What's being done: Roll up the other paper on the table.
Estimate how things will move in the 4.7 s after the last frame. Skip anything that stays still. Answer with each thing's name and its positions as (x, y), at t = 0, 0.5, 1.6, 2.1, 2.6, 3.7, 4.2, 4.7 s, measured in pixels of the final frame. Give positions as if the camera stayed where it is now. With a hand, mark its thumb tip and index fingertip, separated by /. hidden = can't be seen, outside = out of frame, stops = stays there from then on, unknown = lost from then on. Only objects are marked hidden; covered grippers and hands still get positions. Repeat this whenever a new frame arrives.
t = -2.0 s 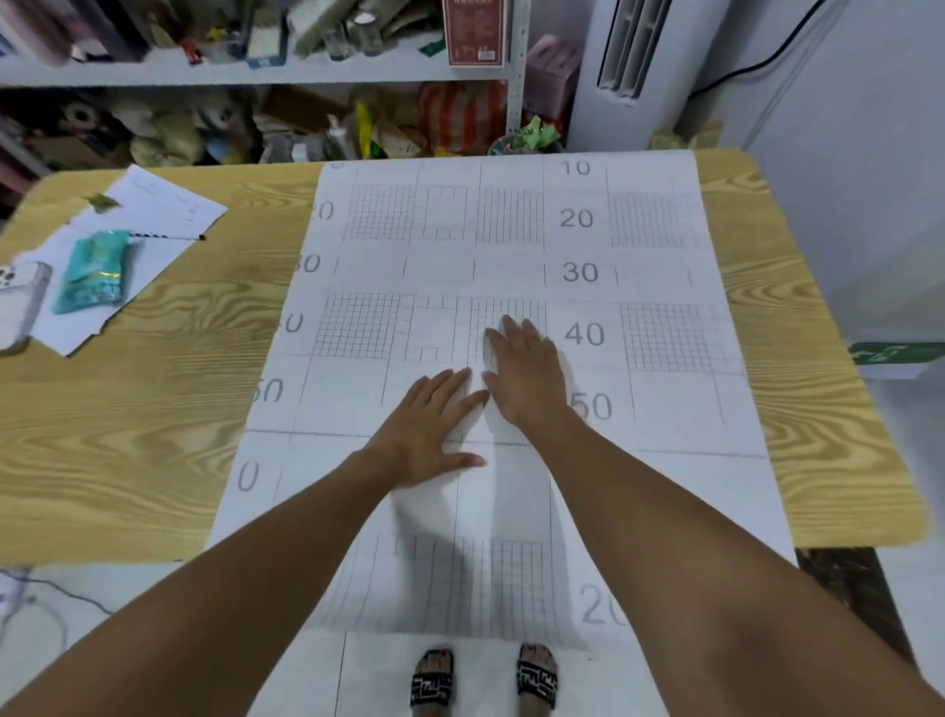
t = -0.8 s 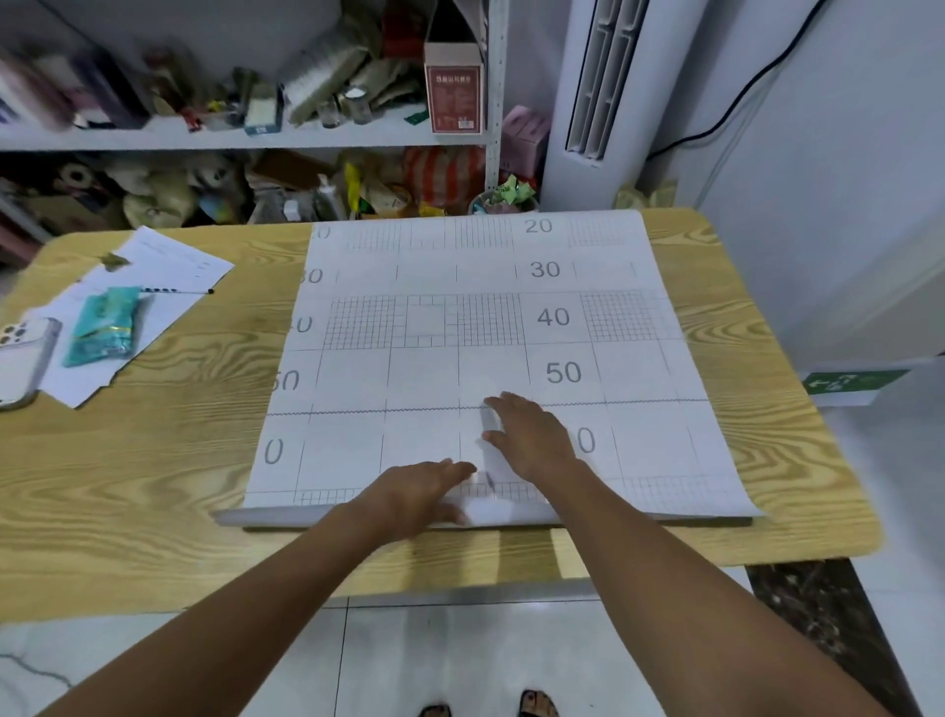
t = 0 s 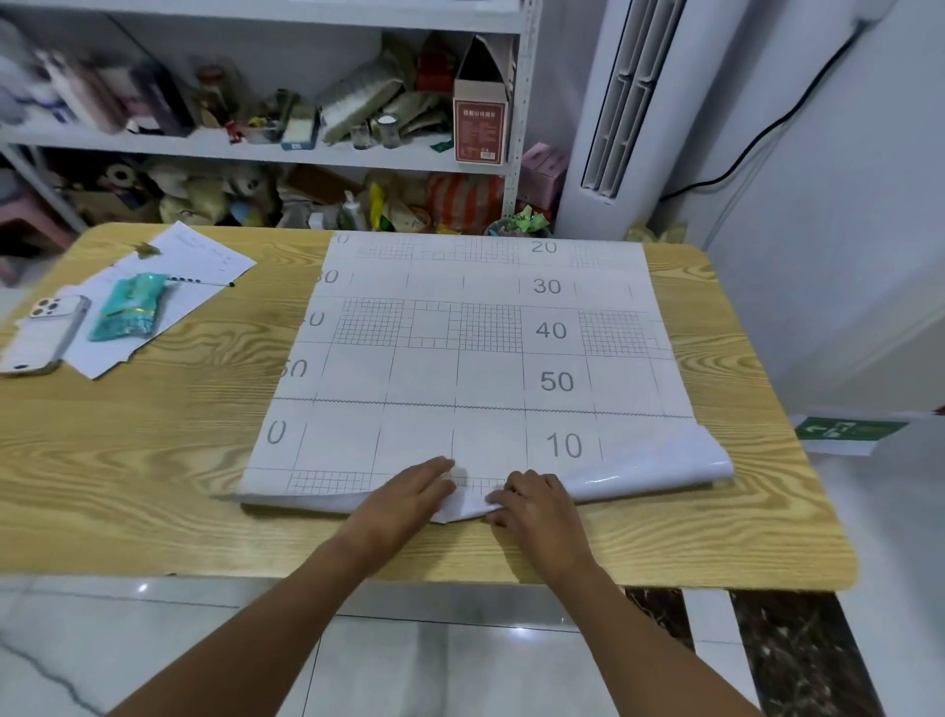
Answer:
left hand: (439, 520)/(449, 493) (438, 497)/(437, 485) (431, 517)/(438, 490) (437, 475)/(437, 470) (433, 465)/(438, 457) (434, 474)/(443, 458) (412, 516)/(426, 476) (418, 480)/(431, 458)
right hand: (490, 526)/(493, 508) (510, 499)/(519, 505) (521, 481)/(527, 492) (532, 481)/(546, 474) (529, 480)/(533, 476) (516, 511)/(531, 474) (514, 501)/(529, 479) (527, 499)/(537, 487)

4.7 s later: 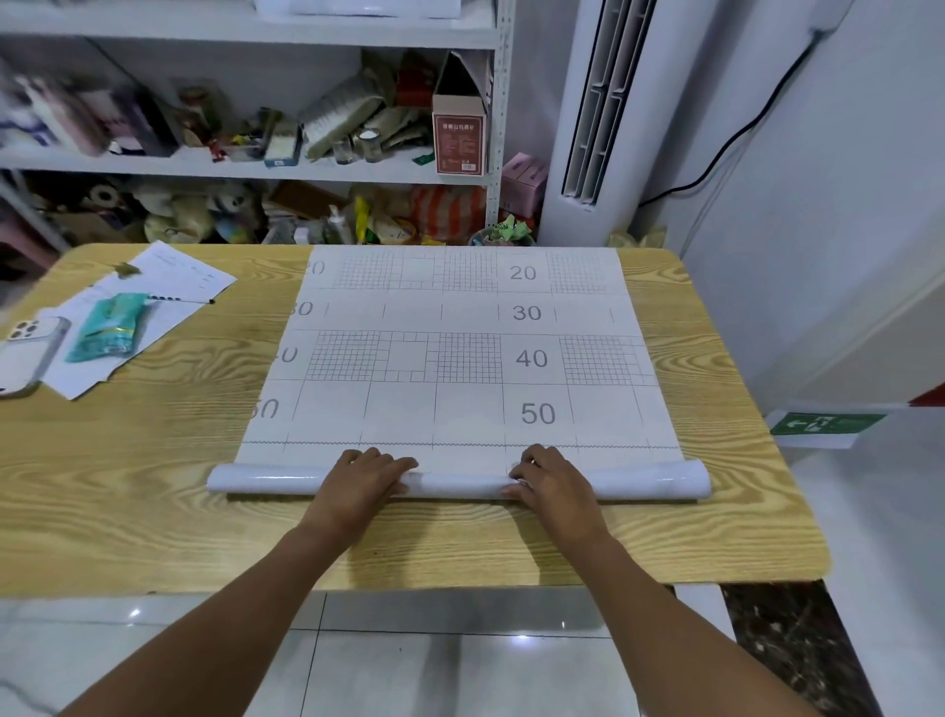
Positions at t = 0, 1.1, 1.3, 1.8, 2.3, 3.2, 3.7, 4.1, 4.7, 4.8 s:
left hand: (399, 488)/(411, 466) (401, 520)/(411, 484) (407, 486)/(419, 449) (395, 490)/(417, 470) (390, 514)/(413, 464) (393, 479)/(401, 466) (386, 518)/(401, 470) (398, 484)/(403, 464) (389, 510)/(393, 470) (387, 498)/(393, 463)
right hand: (507, 503)/(517, 491) (507, 497)/(520, 490) (513, 489)/(519, 488) (500, 512)/(508, 479) (504, 513)/(507, 483) (494, 508)/(508, 484) (509, 492)/(502, 469) (501, 502)/(503, 489) (504, 472)/(504, 458) (505, 469)/(503, 458)

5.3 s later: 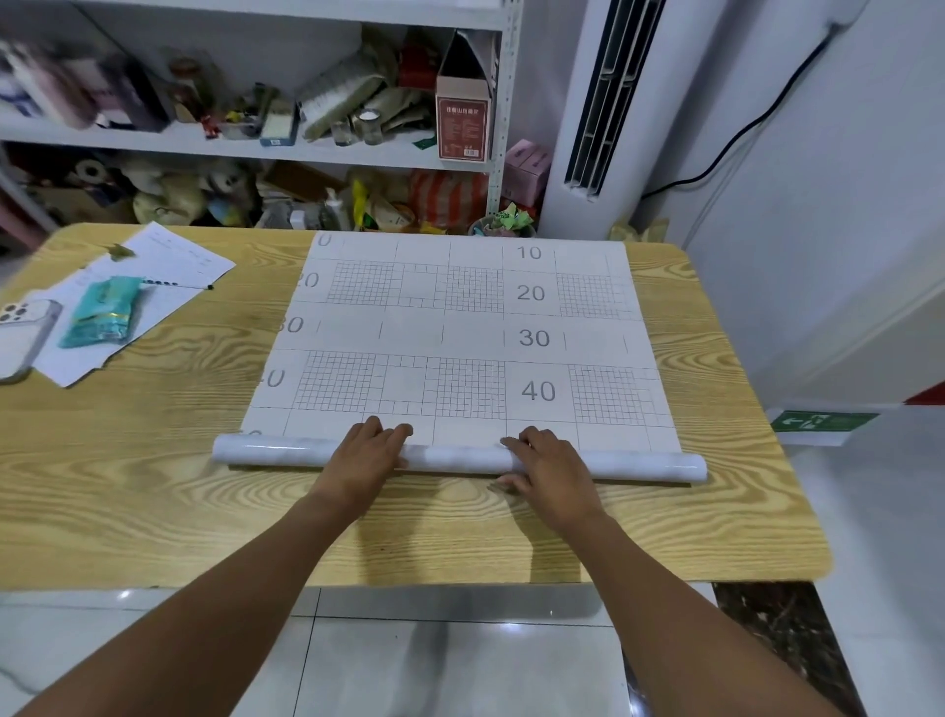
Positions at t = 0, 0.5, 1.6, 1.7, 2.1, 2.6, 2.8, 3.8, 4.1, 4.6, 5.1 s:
left hand: (382, 488)/(405, 446) (390, 497)/(397, 456) (394, 487)/(405, 452) (395, 483)/(408, 447) (372, 472)/(408, 443) (380, 494)/(395, 456) (400, 456)/(409, 423) (394, 452)/(405, 428) (388, 444)/(403, 434) (396, 471)/(401, 432) (387, 447)/(399, 440)
right hand: (500, 476)/(505, 443) (509, 464)/(513, 452) (509, 463)/(511, 453) (513, 454)/(507, 443) (495, 472)/(508, 443) (513, 472)/(514, 459) (513, 458)/(508, 436) (521, 457)/(506, 426) (499, 476)/(511, 451) (504, 447)/(508, 437) (501, 461)/(507, 436)

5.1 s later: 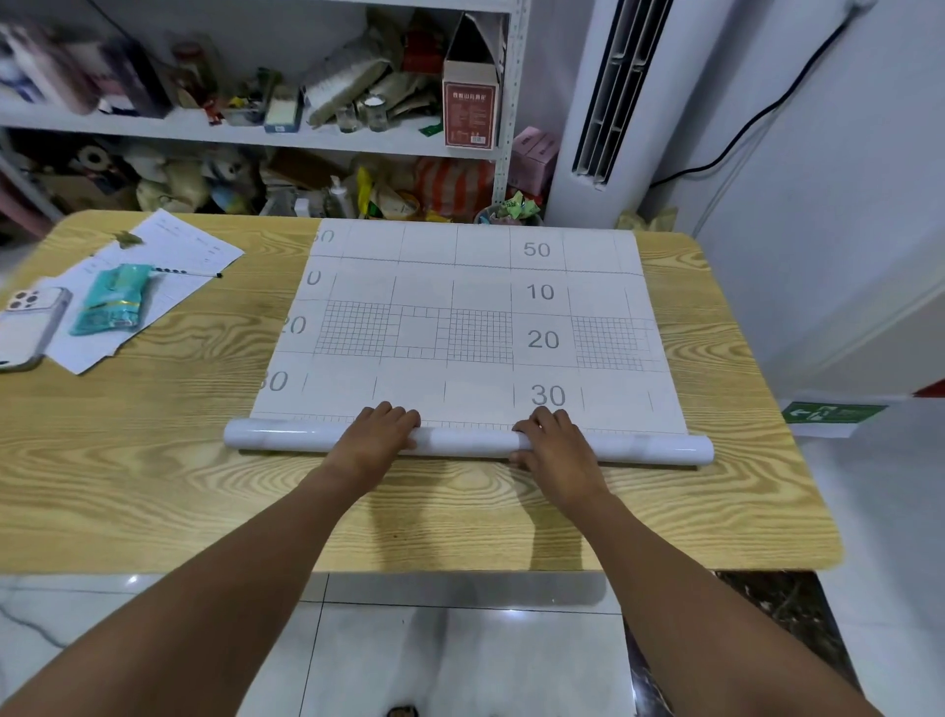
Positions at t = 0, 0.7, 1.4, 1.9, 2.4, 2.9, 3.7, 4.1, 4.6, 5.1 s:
left hand: (399, 436)/(411, 428) (416, 446)/(419, 408) (401, 482)/(400, 442) (405, 445)/(409, 429) (402, 457)/(418, 420) (409, 455)/(415, 426) (400, 467)/(409, 431) (400, 448)/(403, 433) (386, 446)/(408, 424) (402, 469)/(405, 435)
right hand: (513, 450)/(519, 425) (514, 454)/(526, 432) (532, 463)/(523, 434) (517, 466)/(531, 450) (519, 459)/(523, 433) (519, 449)/(523, 437) (525, 470)/(535, 456) (512, 462)/(527, 427) (523, 478)/(537, 457) (525, 466)/(526, 451)

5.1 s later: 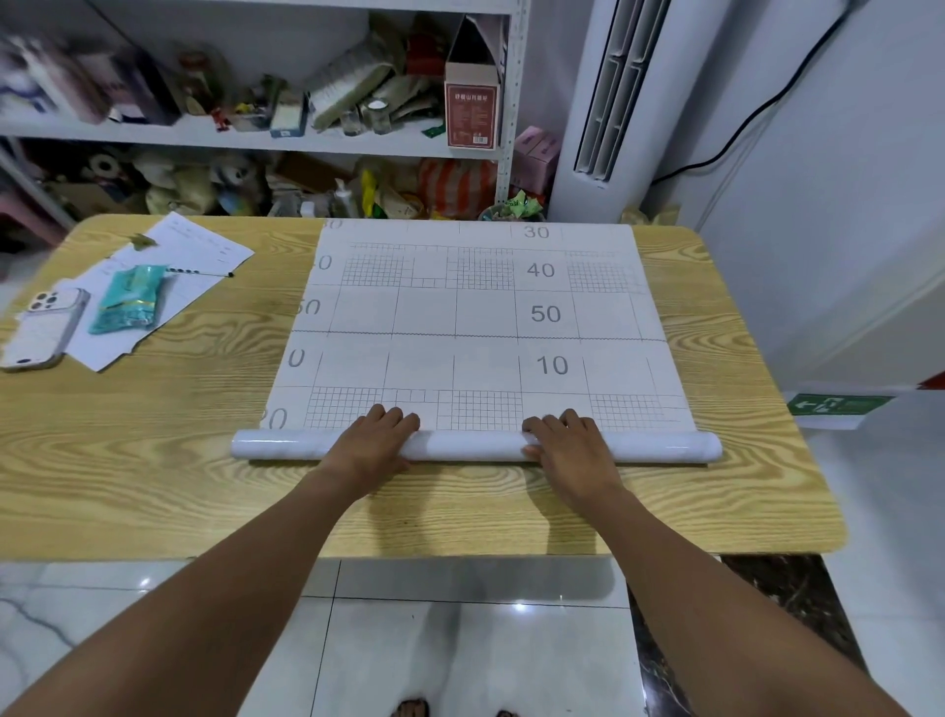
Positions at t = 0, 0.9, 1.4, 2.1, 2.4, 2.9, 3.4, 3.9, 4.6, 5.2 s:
large white grid-printed paper sheet: (477, 346) (477, 343) (477, 343) (477, 343) (477, 344) (479, 343) (478, 341) (479, 336) (478, 332) (479, 326)
left hand: (411, 458)/(414, 425) (398, 445)/(404, 426) (410, 451)/(409, 414) (392, 437)/(401, 425) (412, 458)/(409, 415) (409, 436)/(412, 420) (413, 461)/(409, 417) (405, 443)/(407, 416) (413, 461)/(406, 422) (408, 439)/(411, 420)
right hand: (532, 454)/(533, 440) (530, 449)/(537, 432) (529, 436)/(532, 419) (533, 466)/(543, 441) (540, 468)/(537, 434) (524, 464)/(537, 434) (529, 451)/(529, 415) (525, 443)/(541, 433) (531, 464)/(547, 440) (523, 457)/(544, 432)

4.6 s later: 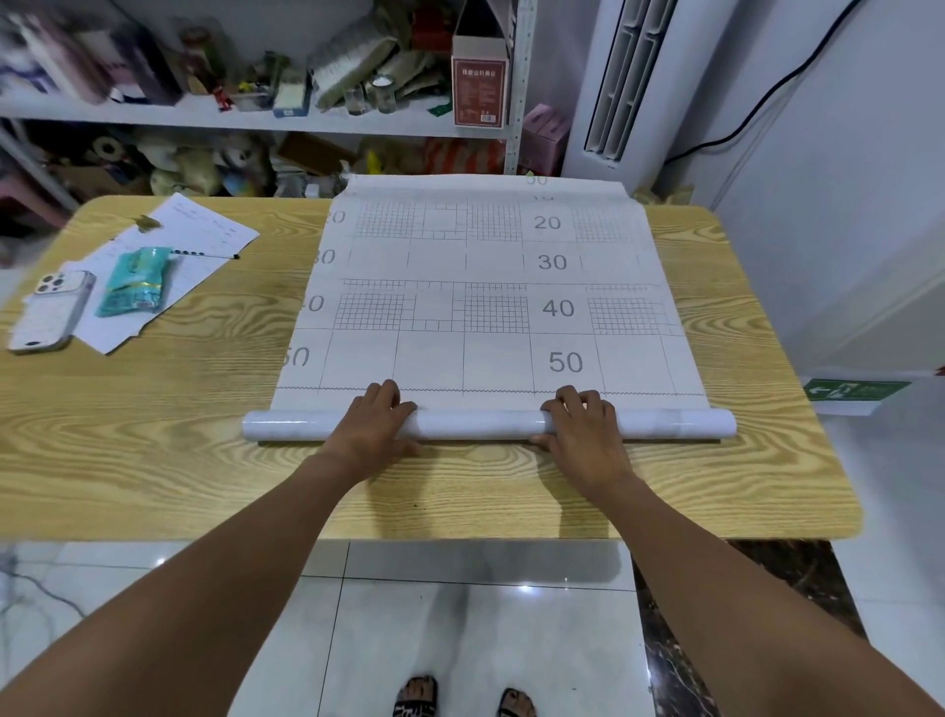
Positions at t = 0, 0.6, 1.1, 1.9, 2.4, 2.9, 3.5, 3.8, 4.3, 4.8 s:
left hand: (421, 444)/(415, 405) (416, 422)/(420, 403) (422, 431)/(412, 402) (411, 419)/(415, 396) (424, 432)/(424, 378) (422, 420)/(417, 398) (423, 420)/(415, 399) (420, 440)/(416, 397) (417, 426)/(414, 401) (409, 412)/(418, 400)
right hand: (541, 448)/(557, 423) (533, 441)/(554, 416) (544, 442)/(552, 408) (536, 455)/(553, 412) (542, 434)/(555, 416) (541, 426)/(556, 400) (545, 433)/(557, 411) (544, 427)/(554, 397) (536, 426)/(558, 410) (548, 447)/(561, 412)

